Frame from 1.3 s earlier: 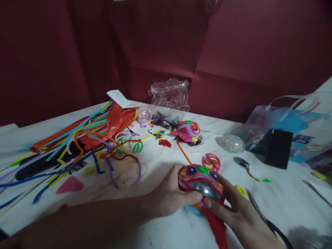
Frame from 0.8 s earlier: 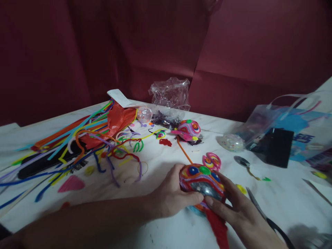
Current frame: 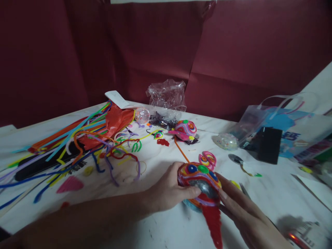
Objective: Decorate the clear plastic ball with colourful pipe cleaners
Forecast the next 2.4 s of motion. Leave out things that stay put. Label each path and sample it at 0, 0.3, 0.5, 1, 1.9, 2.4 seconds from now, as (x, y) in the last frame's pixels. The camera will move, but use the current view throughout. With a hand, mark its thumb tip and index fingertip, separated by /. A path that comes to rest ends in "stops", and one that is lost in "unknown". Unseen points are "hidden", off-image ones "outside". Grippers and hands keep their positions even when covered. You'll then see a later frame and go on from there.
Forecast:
plastic ball decorated with colourful pipe cleaners and red fins: (200, 183) (200, 182) (199, 181) (197, 178) (196, 177) (196, 176)
left hand: (204, 191)/(194, 169) (203, 196)/(194, 170) (202, 194)/(192, 166) (199, 190)/(187, 161) (200, 193)/(188, 161) (200, 190)/(189, 164)

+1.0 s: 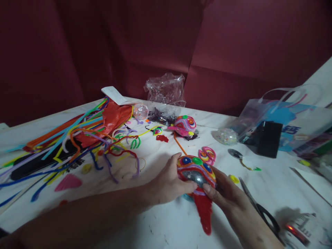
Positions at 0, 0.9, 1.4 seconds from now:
right hand: (204, 180)/(200, 165) (199, 177)/(201, 160) (201, 174)/(205, 160)

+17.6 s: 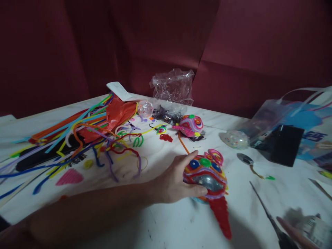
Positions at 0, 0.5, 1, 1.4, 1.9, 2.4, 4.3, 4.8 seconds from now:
plastic ball decorated with colourful pipe cleaners and red fins: (205, 176) (202, 181) (204, 188) (206, 179) (205, 180) (205, 178) hidden hidden
black-handled scissors: (273, 223) (256, 221) (241, 219) stops
left hand: (210, 196)/(196, 153) (195, 165)/(186, 147) (185, 151)/(179, 149) (184, 149)/(177, 163) (198, 183)/(196, 162) (195, 181)/(194, 161) (149, 200)/(160, 176) (181, 201)/(175, 160)

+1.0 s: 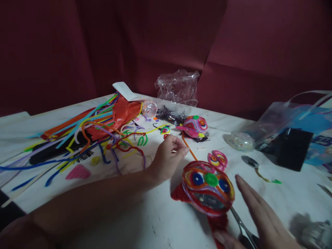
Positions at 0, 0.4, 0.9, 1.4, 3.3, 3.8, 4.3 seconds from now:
plastic ball decorated with colourful pipe cleaners and red fins: (208, 187) (210, 179) (210, 179) (209, 177) hidden hidden (213, 173)
left hand: (190, 150)/(184, 148) (189, 148)/(182, 162) (203, 182)/(200, 162) (199, 180)/(199, 160) (155, 196)/(165, 174) (185, 199)/(179, 159) (202, 203)/(191, 155)
right hand: (218, 217)/(233, 179) (209, 189)/(224, 160) stops

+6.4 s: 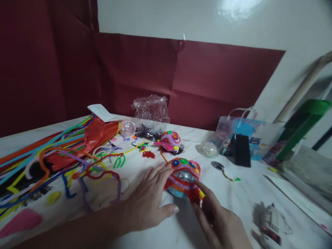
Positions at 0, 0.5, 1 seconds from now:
left hand: (173, 209)/(174, 171) (166, 203)/(175, 172) (168, 203)/(173, 171)
right hand: (197, 204)/(193, 184) (189, 221)/(182, 206) (186, 223)/(177, 213)

